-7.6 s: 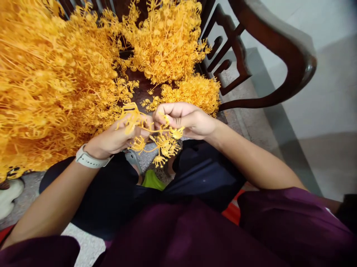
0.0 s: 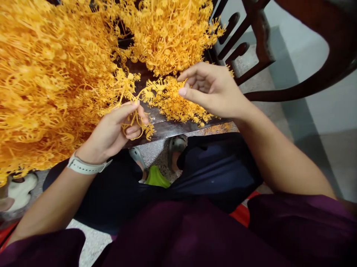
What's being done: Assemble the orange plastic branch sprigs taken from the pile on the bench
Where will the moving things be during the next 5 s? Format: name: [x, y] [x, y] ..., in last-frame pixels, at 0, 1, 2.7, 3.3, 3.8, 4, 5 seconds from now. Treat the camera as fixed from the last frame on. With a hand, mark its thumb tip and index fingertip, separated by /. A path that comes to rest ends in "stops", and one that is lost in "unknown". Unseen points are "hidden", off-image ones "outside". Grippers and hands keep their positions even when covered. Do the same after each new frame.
orange plastic branch sprig: [136, 102] [120, 108] [123, 111] [147, 109] [142, 108] [142, 111] hidden
left hand: [144, 103]/[144, 118] [133, 102]/[116, 121] [137, 101]/[125, 122] [161, 109]/[153, 118] [156, 107]/[149, 122] [153, 110]/[147, 121] unknown
right hand: [176, 96]/[179, 84] [210, 75]/[238, 60] [228, 37]/[228, 50] [171, 97]/[176, 101] [152, 122]/[159, 116] [148, 127]/[159, 118] [205, 73]/[209, 66]

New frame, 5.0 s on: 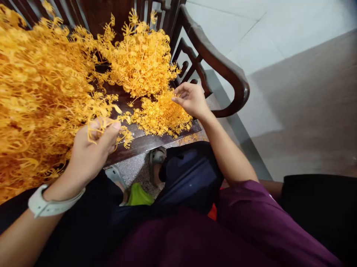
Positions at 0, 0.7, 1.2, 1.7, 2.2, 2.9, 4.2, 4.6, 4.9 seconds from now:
orange plastic branch sprig: hidden [108, 127] [133, 108] [192, 88] [175, 96] [140, 142] [148, 142] [147, 153] [142, 146]
right hand: [171, 99]/[173, 94] [135, 147]/[134, 138] [155, 123]/[162, 119] [198, 89]/[203, 91] [182, 94]/[187, 99] [153, 119]/[156, 111] [147, 123]/[154, 119] [145, 129]/[143, 121] [145, 122]/[147, 116]

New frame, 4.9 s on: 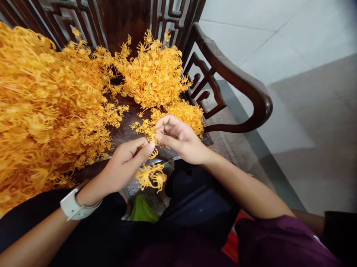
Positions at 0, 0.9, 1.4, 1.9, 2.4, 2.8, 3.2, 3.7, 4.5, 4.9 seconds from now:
orange plastic branch sprig: [151, 165] [152, 173] [152, 165] [148, 170] [148, 174] [148, 169] [148, 169] [152, 185] [148, 161] [155, 162]
left hand: [156, 145]/[141, 161] [156, 152]/[142, 167] [148, 156]/[145, 168] [151, 161]/[140, 173] [150, 161]/[139, 176] [148, 160]/[138, 175] [146, 147]/[140, 164] [153, 163]/[145, 183] [147, 144]/[149, 149] [159, 152]/[160, 158]
right hand: [156, 140]/[158, 132] [152, 160]/[159, 159] [162, 140]/[165, 147] [155, 161]/[157, 165] [156, 163]/[159, 167] [157, 158]/[161, 161] [150, 142]/[152, 143] [179, 108]/[176, 109] [156, 134]/[154, 138] [150, 138]/[156, 137]

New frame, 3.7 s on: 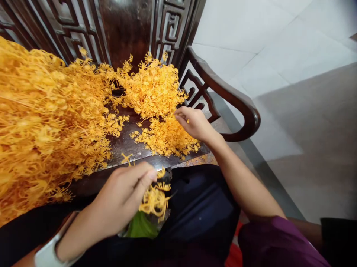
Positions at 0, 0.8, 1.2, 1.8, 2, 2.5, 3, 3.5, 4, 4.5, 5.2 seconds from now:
orange plastic branch sprig: [153, 191] [149, 168] [156, 169] [149, 169] [156, 167] [164, 195] [147, 174] [142, 163] [143, 175] [138, 179] [140, 166]
left hand: [153, 170]/[146, 190] [148, 151]/[149, 156] [160, 159]/[160, 164] [149, 157]/[147, 164] [148, 155]/[146, 162] [159, 179]/[158, 188] [148, 152]/[144, 158] [140, 147]/[140, 152] [149, 152]/[147, 160] [149, 154]/[143, 165] [141, 157]/[141, 165]
right hand: [176, 116]/[173, 117] [156, 142]/[154, 145] [152, 145]/[156, 144] [151, 144]/[148, 146] [151, 140]/[147, 142] [181, 108]/[179, 112] [174, 125]/[175, 126] [149, 155]/[150, 152] [145, 155]/[147, 153] [145, 151]/[148, 154] [155, 122]/[157, 132]

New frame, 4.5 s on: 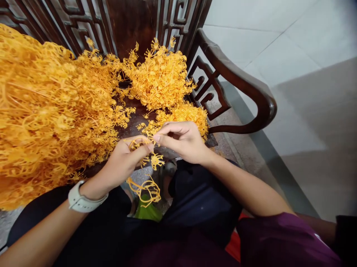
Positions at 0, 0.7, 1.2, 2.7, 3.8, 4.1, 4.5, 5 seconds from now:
orange plastic branch sprig: [144, 167] [147, 155] hidden [137, 152] [139, 154] [142, 167] [135, 172] [131, 163]
right hand: [151, 141]/[154, 144] [161, 115]/[163, 124] [187, 117]/[184, 115] [155, 124]/[157, 132] [161, 119]/[165, 129] [154, 131]/[160, 136] [161, 123]/[162, 127] [173, 125]/[174, 126]

